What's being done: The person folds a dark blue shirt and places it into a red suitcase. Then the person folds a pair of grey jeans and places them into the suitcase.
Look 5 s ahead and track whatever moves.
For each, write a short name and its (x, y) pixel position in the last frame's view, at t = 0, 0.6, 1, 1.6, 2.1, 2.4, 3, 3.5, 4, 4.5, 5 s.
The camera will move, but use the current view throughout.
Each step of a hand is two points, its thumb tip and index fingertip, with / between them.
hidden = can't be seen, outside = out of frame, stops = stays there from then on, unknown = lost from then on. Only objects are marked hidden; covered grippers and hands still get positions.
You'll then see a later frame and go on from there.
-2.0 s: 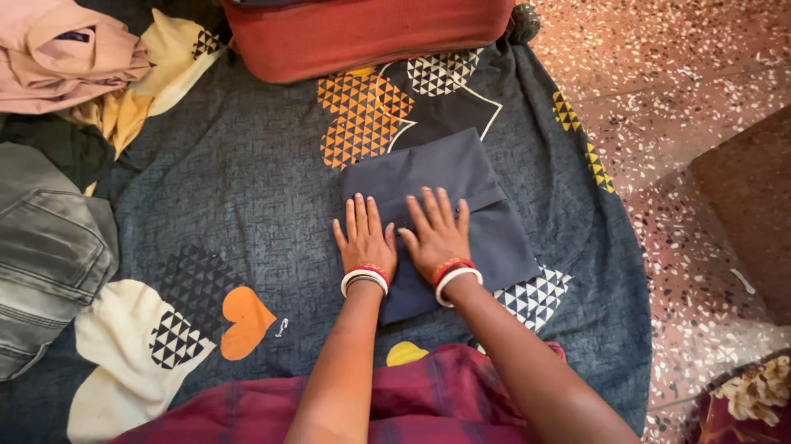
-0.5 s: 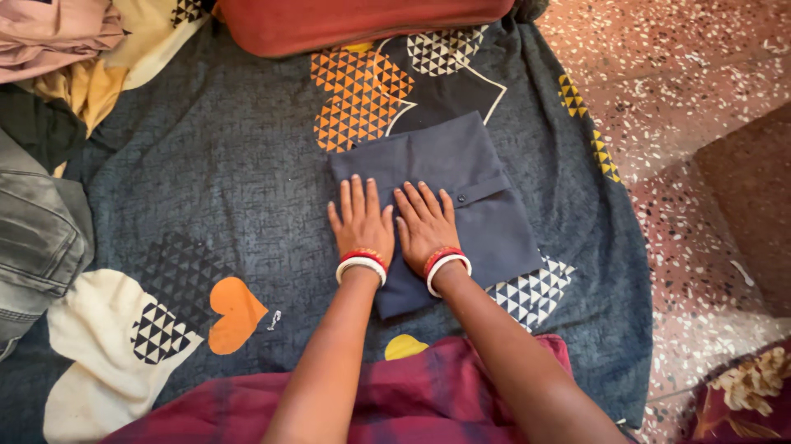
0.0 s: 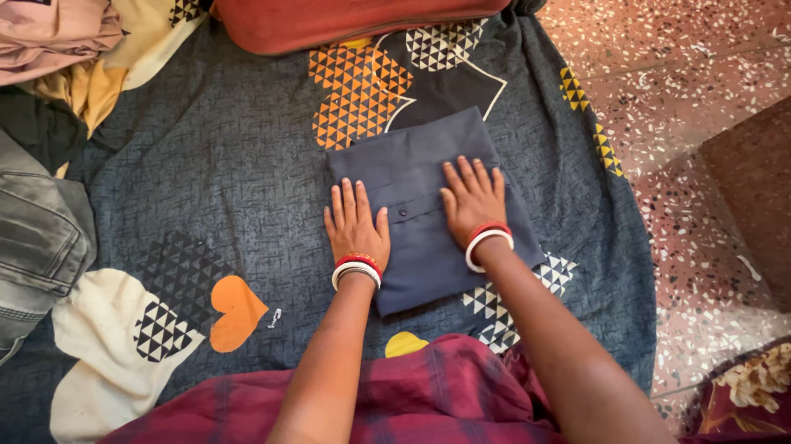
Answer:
dark blue collared shirt: (433, 210) (419, 211) (432, 213) (447, 215) (364, 139) (364, 242) (376, 242) (376, 242) (372, 237) (384, 252) (386, 258)
left hand: (383, 209)/(357, 182) (378, 219)/(332, 206) (393, 230)/(367, 211) (381, 228)/(372, 214) (322, 195)/(330, 191) (334, 325)/(339, 298) (342, 322)/(313, 268) (319, 275)/(264, 244) (310, 256)/(282, 251) (306, 254)/(278, 247) (279, 211)/(284, 224)
right hand: (444, 189)/(449, 161) (450, 193)/(454, 166) (376, 212)/(344, 196) (414, 144)/(416, 142) (442, 169)/(436, 169) (429, 296)/(415, 282) (394, 291)/(393, 249) (465, 245)/(483, 216) (448, 237)/(470, 220) (466, 249)/(476, 233) (466, 206)/(469, 197)

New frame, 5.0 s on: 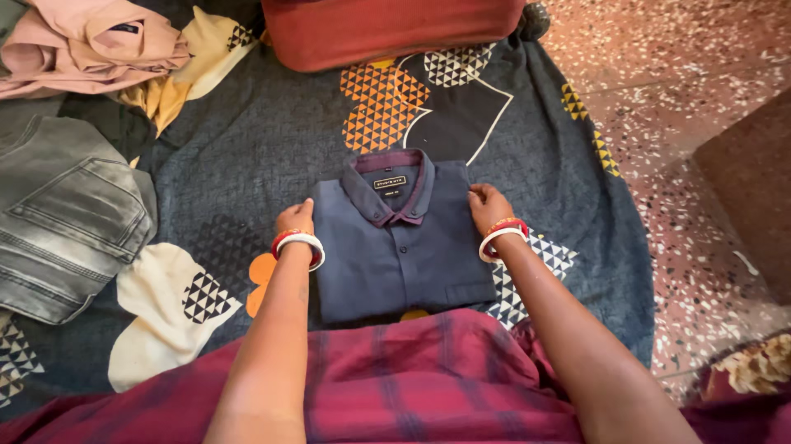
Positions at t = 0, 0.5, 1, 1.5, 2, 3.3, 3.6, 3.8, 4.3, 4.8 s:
left hand: (310, 199)/(313, 212) (319, 183)/(311, 177) (319, 214)/(312, 216) (312, 231)/(310, 233) (327, 248)/(320, 252) (404, 254)/(392, 220) (377, 270)/(360, 238) (355, 266)/(332, 238) (388, 255)/(370, 223) (358, 232)/(335, 209)
right hand: (469, 193)/(473, 187) (473, 181)/(479, 171) (481, 202)/(480, 203) (481, 229)/(479, 236) (476, 256)/(488, 258) (419, 242)/(428, 212) (427, 256)/(441, 220) (443, 251)/(459, 217) (423, 248)/(435, 213) (446, 227)/(462, 198)

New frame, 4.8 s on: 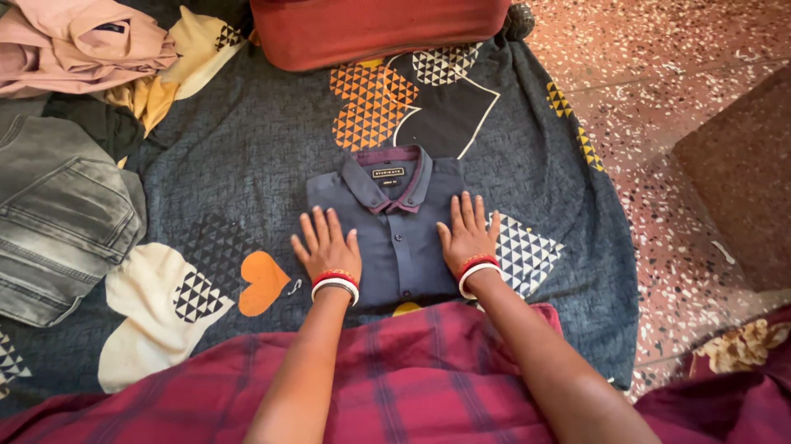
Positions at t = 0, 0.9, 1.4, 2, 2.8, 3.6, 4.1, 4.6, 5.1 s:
left hand: (353, 231)/(329, 209) (362, 208)/(347, 183) (339, 252)/(315, 229) (307, 250)/(311, 250) (316, 258)/(311, 262) (317, 282)/(313, 286) (315, 263)/(306, 262) (386, 268)/(370, 237) (330, 251)/(301, 231)
right hand: (439, 225)/(455, 196) (433, 194)/(439, 167) (453, 238)/(462, 210) (476, 236)/(472, 238) (479, 257)/(484, 260) (474, 260)/(481, 261) (480, 242)/(491, 229) (410, 265)/(420, 228) (451, 238)/(474, 209)

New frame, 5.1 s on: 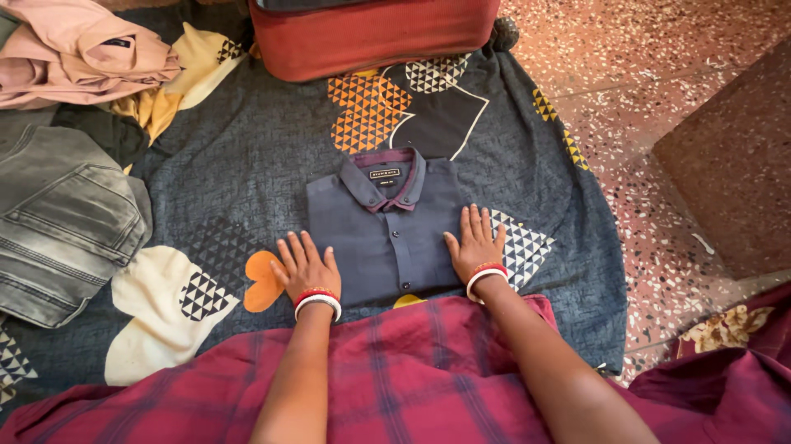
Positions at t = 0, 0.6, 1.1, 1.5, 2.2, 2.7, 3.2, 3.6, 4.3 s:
left hand: (329, 250)/(301, 232) (367, 239)/(345, 211) (384, 230)/(357, 203) (391, 227)/(365, 199) (392, 229)/(384, 207) (393, 232)/(386, 206) (375, 230)/(362, 206) (335, 231)/(311, 234) (341, 236)/(316, 226)
right hand: (446, 235)/(466, 207) (432, 232)/(445, 203) (417, 217)/(418, 195) (394, 203)/(393, 192) (394, 199)/(398, 191) (396, 203)/(415, 167) (445, 214)/(461, 187) (452, 221)/(471, 211) (450, 226)/(457, 210)

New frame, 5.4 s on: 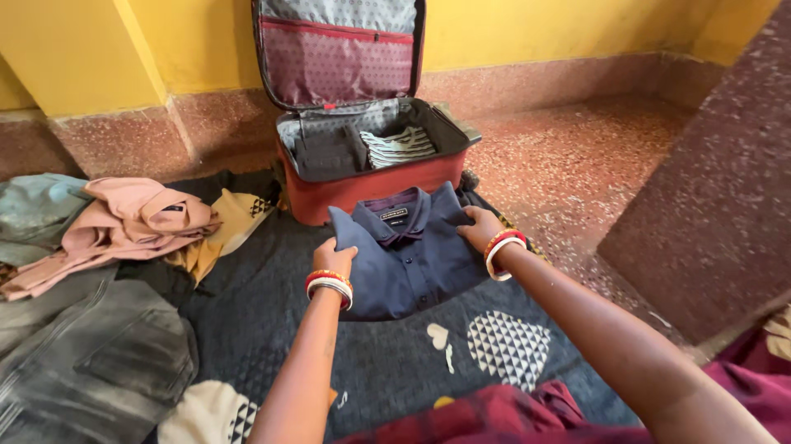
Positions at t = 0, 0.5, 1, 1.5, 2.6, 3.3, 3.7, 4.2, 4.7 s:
dark blue collared shirt: (405, 255) (393, 169) (377, 119) (385, 132) (384, 144) (383, 142) stops
left hand: (355, 246)/(349, 240) (350, 159)/(342, 159) (343, 120)/(343, 115) (352, 137)/(351, 131) (391, 169)/(360, 143) (394, 174)/(363, 147) (385, 163)/(370, 163) (386, 157)/(373, 166) (381, 167)/(370, 153)
right hand: (457, 229)/(458, 211) (439, 155)/(443, 140) (420, 110)/(421, 101) (422, 119)/(424, 109) (403, 166)/(418, 159) (405, 161)/(408, 165) (405, 156)/(413, 165) (401, 138)/(403, 143) (398, 162)/(401, 146)

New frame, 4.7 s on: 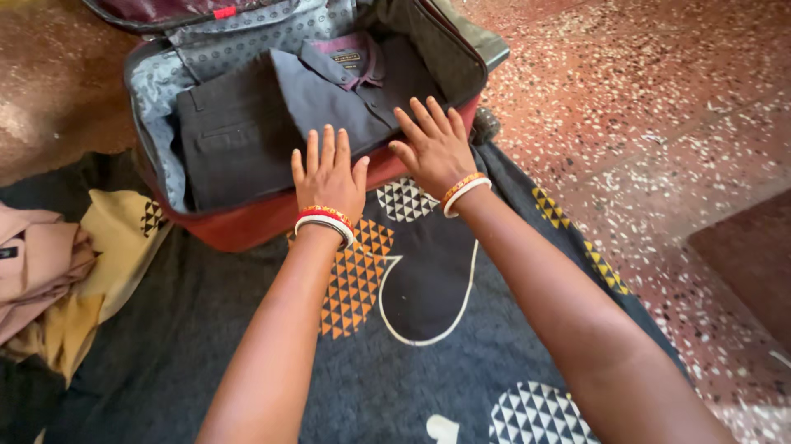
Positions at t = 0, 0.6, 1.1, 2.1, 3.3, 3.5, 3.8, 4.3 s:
left hand: (363, 159)/(340, 129) (385, 256)/(351, 216) (443, 346)/(403, 295) outside outside outside outside outside
right hand: (395, 147)/(400, 110) (426, 239)/(440, 195) (496, 333)/(515, 275) outside outside outside outside/(402, 439) outside/(330, 410)

